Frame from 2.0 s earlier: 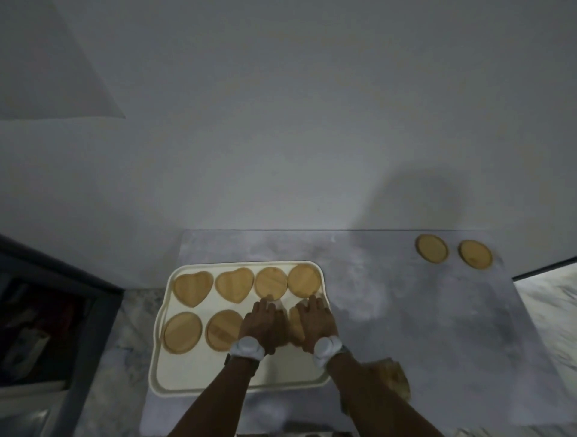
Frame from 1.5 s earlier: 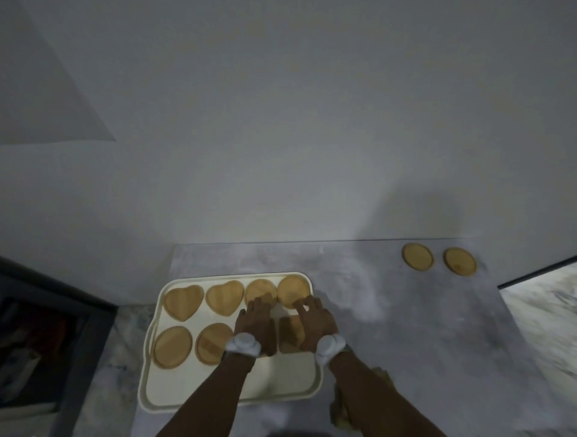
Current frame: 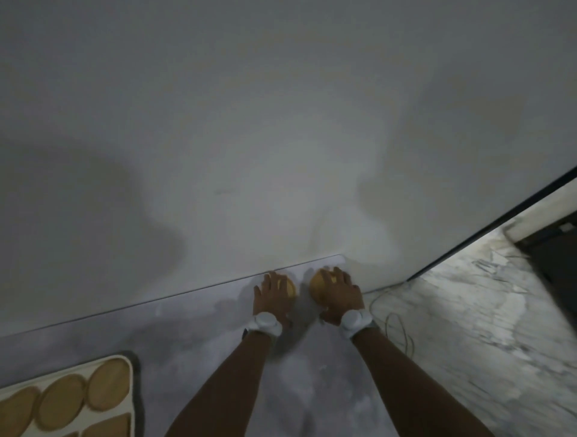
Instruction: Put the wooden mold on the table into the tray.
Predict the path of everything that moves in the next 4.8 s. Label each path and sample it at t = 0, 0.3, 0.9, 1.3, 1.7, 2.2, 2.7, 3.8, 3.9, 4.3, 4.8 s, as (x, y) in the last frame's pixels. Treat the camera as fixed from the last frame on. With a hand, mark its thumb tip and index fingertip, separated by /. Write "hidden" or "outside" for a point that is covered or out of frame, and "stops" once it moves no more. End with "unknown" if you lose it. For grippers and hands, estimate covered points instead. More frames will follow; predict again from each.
round wooden mold: (282, 288) (282, 291) (270, 304) (215, 327) (123, 363) outside outside outside outside outside outside
round wooden mold: (325, 286) (325, 288) (313, 294) (270, 308) (189, 350) outside outside outside outside outside outside
left hand: (288, 310)/(284, 275) (290, 309)/(286, 273) (276, 333)/(273, 281) (212, 371)/(208, 306) (98, 426)/(100, 350) outside outside outside outside outside outside
right hand: (320, 311)/(324, 267) (320, 301)/(319, 273) (307, 311)/(306, 279) (254, 350)/(252, 299) (154, 413)/(156, 350) outside outside outside outside outside outside

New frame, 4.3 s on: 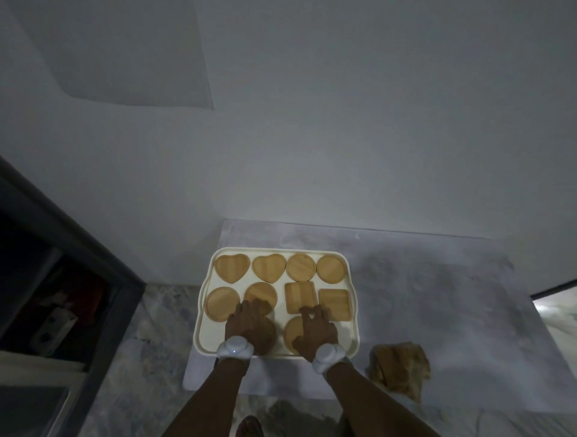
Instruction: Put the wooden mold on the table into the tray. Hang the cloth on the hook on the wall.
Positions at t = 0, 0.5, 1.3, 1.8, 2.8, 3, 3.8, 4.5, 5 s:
round wooden mold: (260, 332) (263, 292) stops
cream plastic tray: (278, 301) (278, 301) (278, 301) (278, 301) (280, 297) (281, 282) (281, 267) stops
left hand: (269, 323)/(260, 302) (289, 315)/(277, 280) (293, 314)/(279, 290) (215, 304)/(206, 293) (203, 287)/(204, 283) (208, 266)/(205, 261) (215, 258)/(211, 252) (337, 275)/(325, 264) (390, 352)/(371, 341)
right hand: (295, 338)/(302, 305) (322, 323)/(336, 291) (373, 330)/(384, 305) (356, 308)/(363, 298) (354, 293)/(361, 294) (354, 281)/(361, 282) (352, 261)/(357, 260) (422, 303)/(427, 291) (426, 359)/(418, 340)

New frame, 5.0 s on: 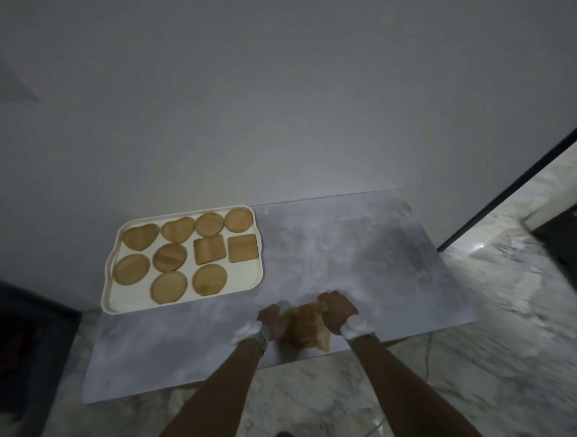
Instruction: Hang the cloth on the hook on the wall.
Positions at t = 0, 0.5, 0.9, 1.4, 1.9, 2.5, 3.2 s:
stained brown cloth: (305, 327) (303, 326) (289, 267) (67, 68) outside outside outside
left hand: (289, 312)/(277, 307) (290, 318)/(285, 314) (268, 261)/(262, 263) outside unknown
right hand: (325, 310)/(320, 294) (314, 310)/(320, 305) (312, 270)/(304, 255) (120, 63)/(113, 41) outside outside outside

